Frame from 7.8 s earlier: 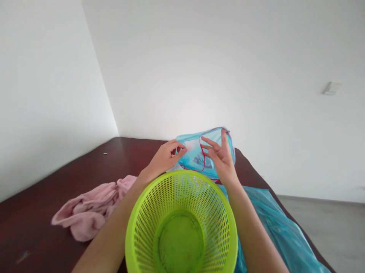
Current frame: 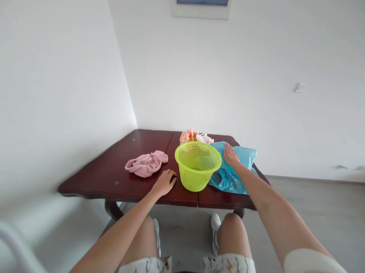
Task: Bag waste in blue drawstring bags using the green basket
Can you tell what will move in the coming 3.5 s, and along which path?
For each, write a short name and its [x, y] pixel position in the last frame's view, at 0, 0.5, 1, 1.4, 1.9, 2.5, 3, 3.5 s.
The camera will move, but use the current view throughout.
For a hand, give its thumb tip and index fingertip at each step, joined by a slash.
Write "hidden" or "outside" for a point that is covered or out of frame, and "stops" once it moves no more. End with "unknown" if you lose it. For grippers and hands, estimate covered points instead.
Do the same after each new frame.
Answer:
blue drawstring bag: [237, 158] [236, 168] stops
blue drawstring bag: [229, 183] [229, 183] [229, 183] [229, 183] [245, 209] [267, 244] [253, 229] [244, 219]
left hand: [175, 178]/[176, 177] [174, 179]/[176, 177] [174, 179]/[176, 177] [173, 179]/[176, 178] [172, 179]/[175, 178] [173, 179]/[175, 178] [172, 179]/[175, 178] [218, 222]/[222, 209]
right hand: [224, 149]/[224, 145] [229, 189]/[229, 179] [236, 196]/[234, 193] [229, 199]/[226, 192] [240, 170]/[239, 169] [237, 198]/[235, 196] unknown

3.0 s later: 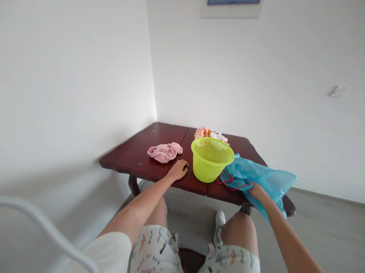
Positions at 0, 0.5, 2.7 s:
blue drawstring bag: [260, 209] [252, 206] [210, 243]
left hand: [186, 168]/[189, 168] [225, 211]/[230, 201] unknown

